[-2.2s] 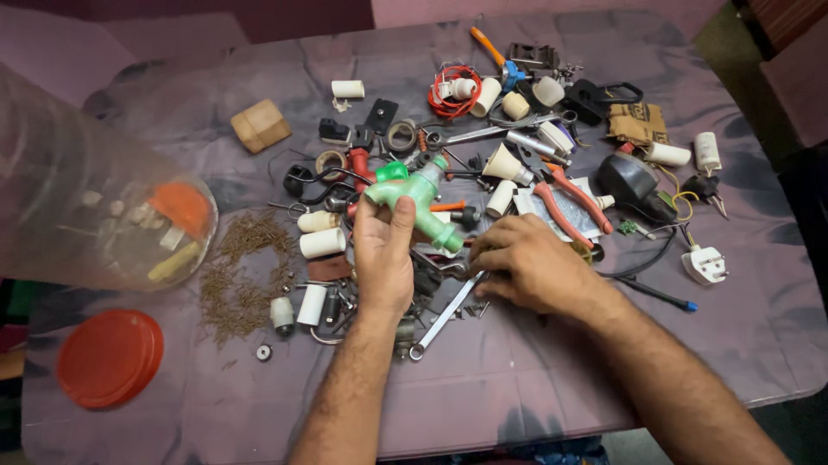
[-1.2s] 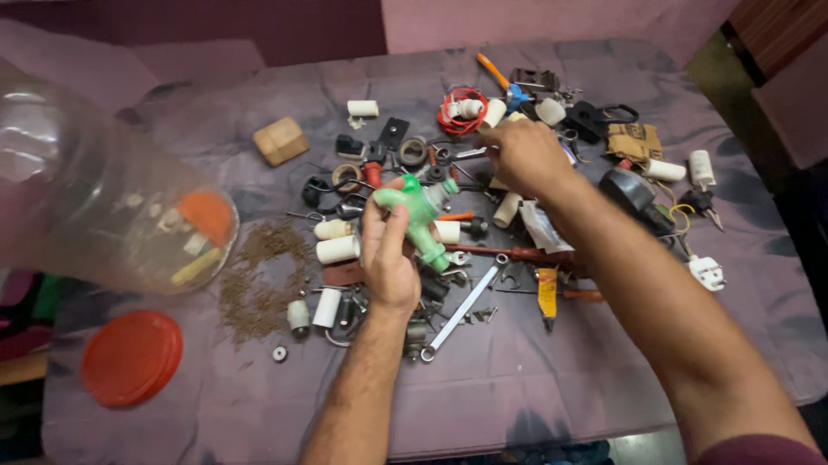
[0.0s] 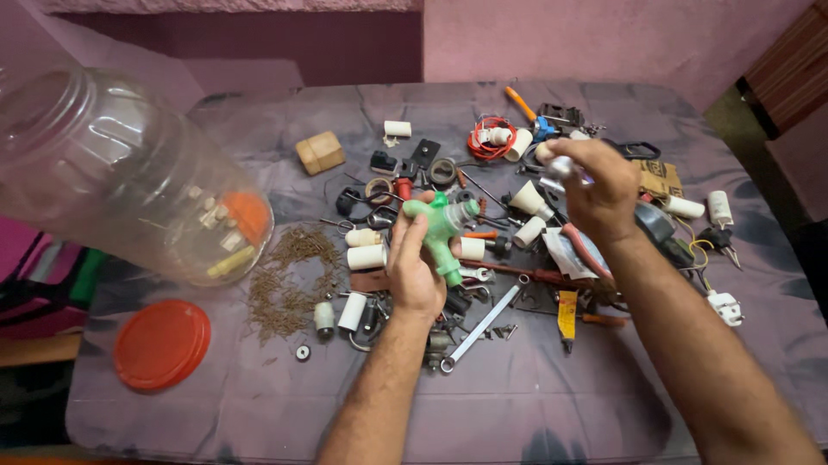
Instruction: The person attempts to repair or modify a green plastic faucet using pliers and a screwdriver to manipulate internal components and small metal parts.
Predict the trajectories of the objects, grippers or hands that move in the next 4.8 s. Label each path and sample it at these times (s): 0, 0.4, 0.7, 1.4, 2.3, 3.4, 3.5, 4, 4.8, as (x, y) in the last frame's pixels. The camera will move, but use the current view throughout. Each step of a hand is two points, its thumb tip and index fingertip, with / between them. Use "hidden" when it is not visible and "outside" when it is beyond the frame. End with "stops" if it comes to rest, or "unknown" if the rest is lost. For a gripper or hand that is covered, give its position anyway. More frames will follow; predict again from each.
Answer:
green plastic faucet: (440, 229) (437, 232) (437, 240) (446, 237) (467, 253) (482, 252) (485, 254) (480, 256) (450, 240)
long steel offset wrench: (560, 168) (504, 219) (493, 236) (497, 268) (517, 281) (657, 271) (663, 282) (673, 286) (519, 232)
left hand: (419, 217)/(433, 196) (411, 219)/(431, 196) (431, 222)/(434, 203) (454, 244)/(456, 223) (474, 264)/(479, 262) (513, 250)/(489, 234) (513, 249)/(489, 233) (494, 246)/(481, 238) (440, 225)/(453, 222)
right hand: (557, 159)/(554, 144) (518, 232)/(512, 213) (502, 254)/(499, 228) (511, 286)/(496, 263) (531, 297)/(511, 280) (539, 260)/(553, 247) (537, 254)/(552, 243) (538, 258)/(558, 261) (537, 253)/(532, 218)

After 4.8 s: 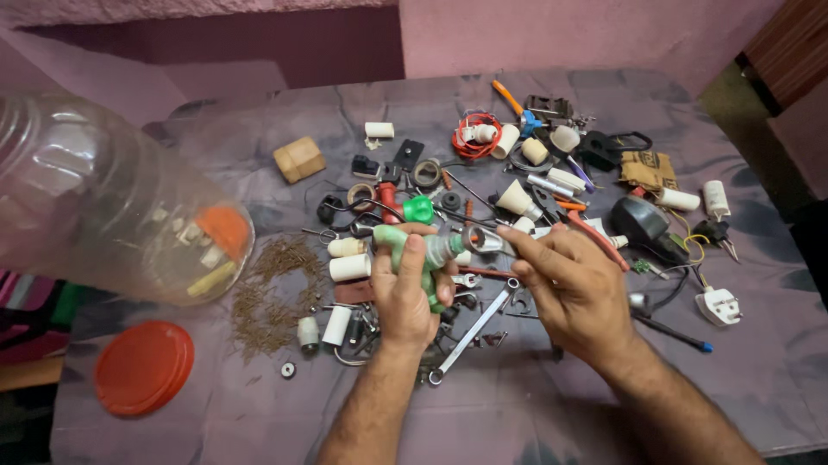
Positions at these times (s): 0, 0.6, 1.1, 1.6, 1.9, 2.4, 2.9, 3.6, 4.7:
green plastic faucet: (424, 253) (423, 257) (421, 257) (415, 253) (413, 255) (420, 264) (429, 255) (438, 262) (444, 263)
long steel offset wrench: (494, 243) (479, 268) (481, 281) (468, 264) (467, 268) (481, 283) (483, 278) (492, 264) (519, 291)
left hand: (412, 239)/(427, 234) (419, 249)/(436, 242) (427, 255)/(438, 255) (422, 243)/(427, 248) (425, 248)/(428, 254) (447, 273)/(436, 265) (439, 254)/(445, 257) (468, 257)/(448, 222) (469, 263)/(457, 248)
right hand: (513, 264)/(505, 229) (487, 296)/(486, 258) (492, 308)/(480, 272) (476, 290)/(470, 248) (483, 291)/(474, 255) (493, 301)/(479, 280) (498, 291)/(476, 272) (506, 271)/(484, 260) (513, 359)/(516, 346)

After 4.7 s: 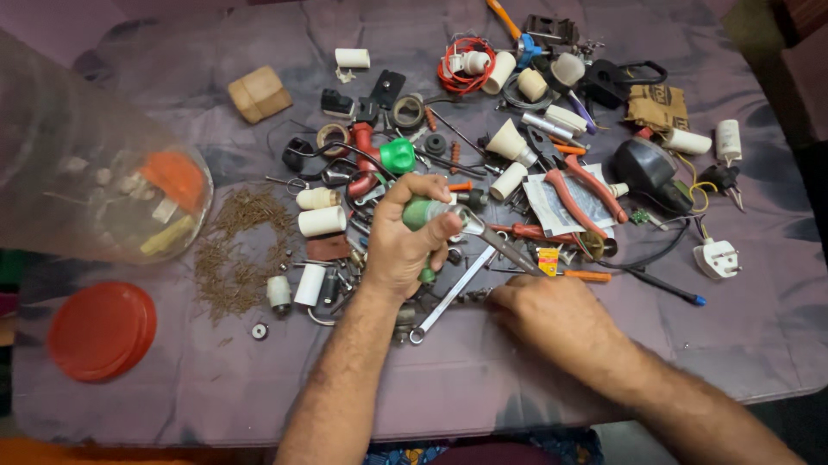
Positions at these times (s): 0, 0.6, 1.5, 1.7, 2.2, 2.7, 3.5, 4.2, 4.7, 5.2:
green plastic faucet: (424, 217) (417, 213) (414, 215) (417, 215) (420, 218) (423, 220) (426, 219) (435, 219) (435, 221) (473, 255)
long steel offset wrench: (507, 249) (502, 247) (464, 221) (463, 223) (461, 230) hidden hidden hidden (503, 224) hidden
left hand: (453, 218)/(439, 200) (433, 203)/(428, 197) (437, 209)/(430, 197) (438, 210)/(432, 199) (425, 212)/(428, 199) (442, 219)/(438, 203) (469, 221)/(456, 204) (485, 234)/(469, 201) (470, 227)/(429, 161) (516, 254)/(452, 187)
right hand: (498, 317)/(502, 303) (499, 306)/(496, 297) (479, 225)/(479, 211) (473, 230)/(478, 216) (472, 230)/(490, 216) (468, 232)/(486, 219) (476, 207)/(498, 206) (488, 211)/(501, 208) (501, 220)/(504, 205) (547, 228)/(547, 228)

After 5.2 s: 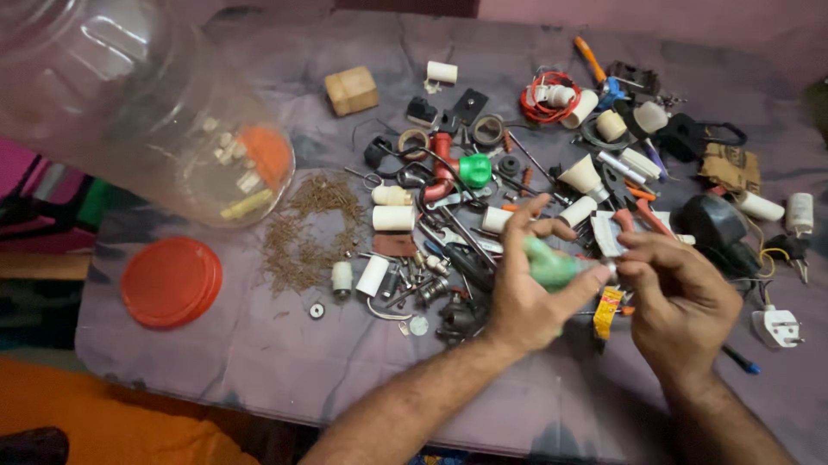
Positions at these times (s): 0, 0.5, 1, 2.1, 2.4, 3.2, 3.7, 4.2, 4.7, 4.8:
green plastic faucet: (554, 267) (571, 270) (564, 273) hidden hidden hidden hidden (579, 266) (565, 267) (563, 268)
black-handled screwdriver: (468, 266) (468, 266) (468, 266) hidden hidden hidden (478, 226) (635, 223) stops
left hand: (599, 274)/(545, 200) (618, 299)/(603, 254) (604, 283)/(601, 259) (577, 258)/(569, 235) (583, 263)/(574, 239) (588, 268)/(579, 248) (595, 275)/(588, 259) (605, 265)/(604, 254) (597, 254)/(596, 244) (592, 253)/(590, 242)
right hand: (629, 256)/(629, 256) (630, 256)/(632, 256) (612, 270)/(619, 259) (441, 261)/(455, 243) (444, 253)/(451, 221) (448, 238)/(457, 231) (508, 206)/(515, 192) (684, 221)/(683, 218) (674, 228)/(672, 225) (684, 229)/(683, 226)

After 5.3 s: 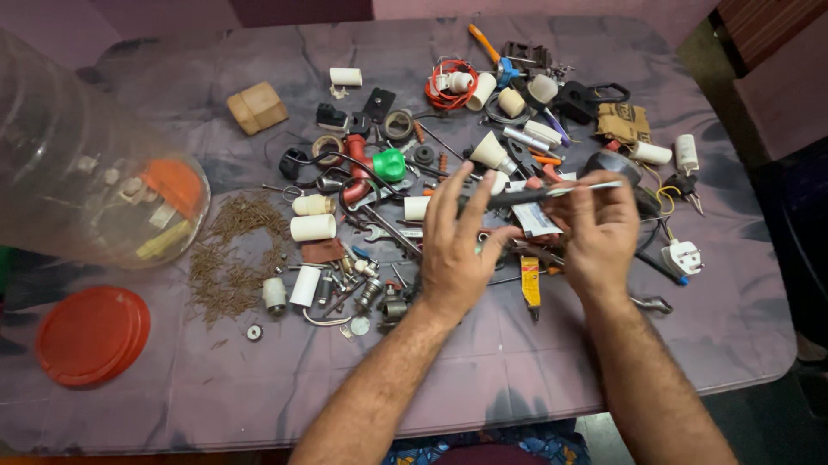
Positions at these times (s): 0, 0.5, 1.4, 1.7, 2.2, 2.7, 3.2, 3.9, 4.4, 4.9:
black-handled screwdriver: (533, 195) (513, 212) (517, 216) (519, 218) (578, 224) (565, 204) (557, 214) (543, 241) (534, 241) (526, 237)
small metal screw: hidden hidden hidden hidden hidden hidden hidden (506, 237) (492, 237) (486, 232)
left hand: (510, 229)/(489, 182) (496, 224)/(495, 200) (504, 232)/(506, 206) (510, 234)/(508, 208) (456, 218)/(437, 200) (356, 282)/(350, 268) (358, 266)/(350, 264) (502, 242)/(503, 234) (486, 239)/(488, 236) (477, 237)/(481, 229)
right hand: (578, 186)/(580, 182) (555, 216)/(553, 202) (570, 205)/(580, 195) (554, 201)/(557, 210) (609, 186)/(574, 200) (553, 204)/(541, 211) (535, 214)/(532, 216) (506, 243)/(508, 232) (498, 244)/(499, 228) (497, 238)/(498, 231)

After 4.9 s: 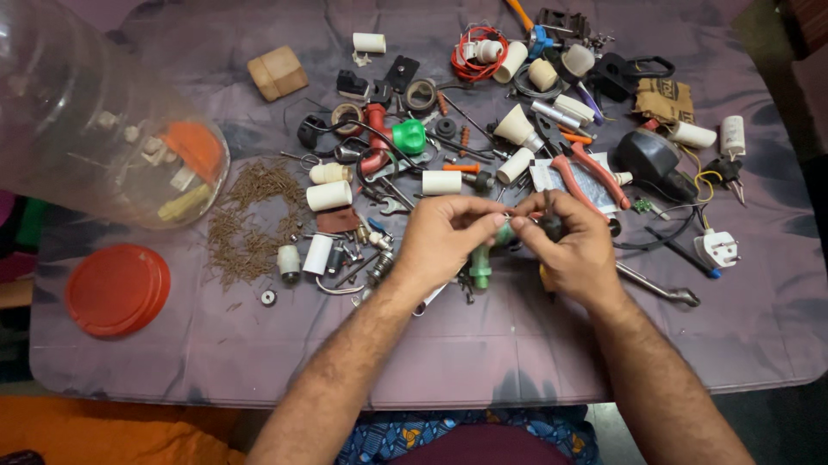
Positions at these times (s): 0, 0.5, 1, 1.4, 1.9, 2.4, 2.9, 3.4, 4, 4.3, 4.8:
green plastic faucet: (484, 254) (484, 254) (509, 228) (516, 211) (512, 196) (512, 206) (509, 196) (492, 201) (476, 198) (474, 200) (474, 222)
long steel offset wrench: (634, 276) (634, 276) (576, 225) (583, 221) (619, 187) (581, 240) (583, 244) (574, 242) (591, 240) (572, 228) (576, 235)
black-handled screwdriver: (551, 222) (578, 204) (580, 220) (572, 239) (579, 244) (588, 249) (583, 251) (574, 257) (595, 224) (574, 226) (576, 215)
small metal screw: (508, 214) hidden hidden hidden hidden (542, 260) (527, 268) (529, 279) (544, 204) (535, 199) hidden
left hand: (498, 218)/(503, 211) (470, 220)/(452, 205) (508, 254)/(495, 197) (510, 244)/(507, 203) (514, 224)/(506, 187) (512, 229)/(510, 189) (505, 238)/(494, 169) (482, 241)/(488, 196) (487, 223)/(473, 190) (485, 225)/(471, 194) (509, 246)/(480, 207)
right hand: (519, 221)/(521, 214) (551, 199)/(552, 191) (566, 231)/(572, 221) (562, 246)/(566, 230) (590, 223)/(599, 210) (550, 260)/(550, 256) (544, 269)/(543, 266) (536, 281)/(538, 277) (552, 213)/(545, 210) (546, 197)/(551, 195) (543, 193)/(549, 191)

